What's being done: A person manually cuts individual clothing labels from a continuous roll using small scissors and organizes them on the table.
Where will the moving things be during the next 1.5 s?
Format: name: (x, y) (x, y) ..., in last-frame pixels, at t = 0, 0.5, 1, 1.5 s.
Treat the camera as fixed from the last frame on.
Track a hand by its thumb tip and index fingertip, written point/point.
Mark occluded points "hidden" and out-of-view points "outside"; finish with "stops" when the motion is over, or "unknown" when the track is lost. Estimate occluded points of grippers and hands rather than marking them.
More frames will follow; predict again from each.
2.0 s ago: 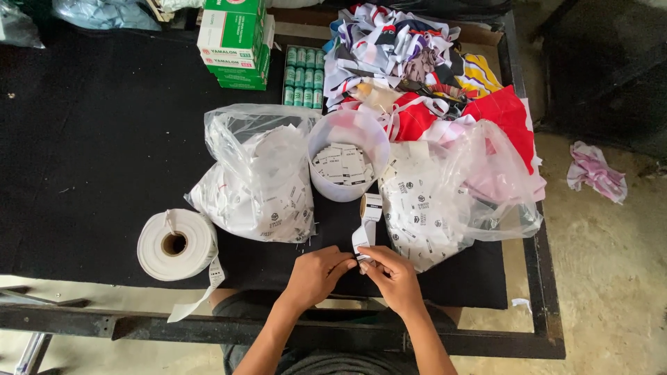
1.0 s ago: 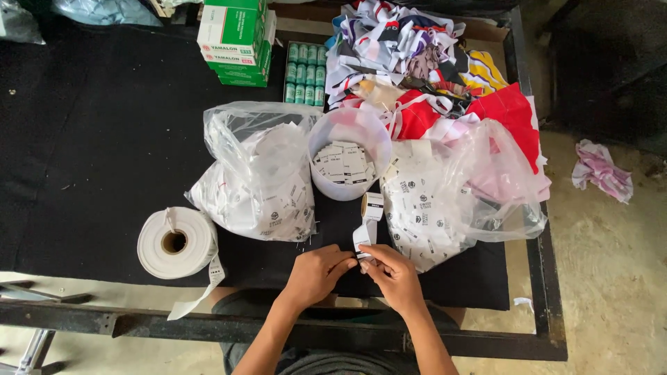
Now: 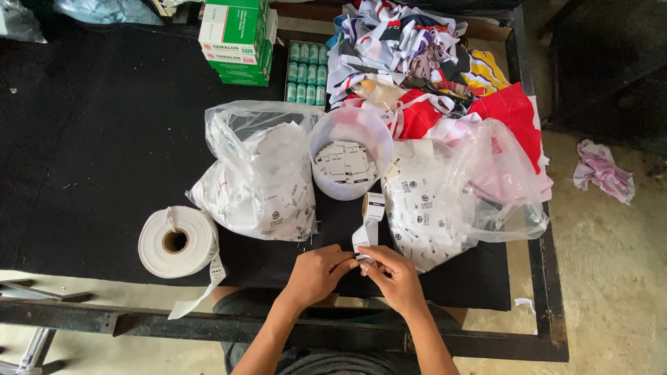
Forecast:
left hand: (355, 261)/(349, 268) (354, 259)/(348, 267) (354, 262)/(352, 248) (351, 259)/(350, 241)
right hand: (362, 265)/(357, 248) (362, 266)/(357, 248) (369, 262)/(365, 242) (377, 258)/(372, 247)

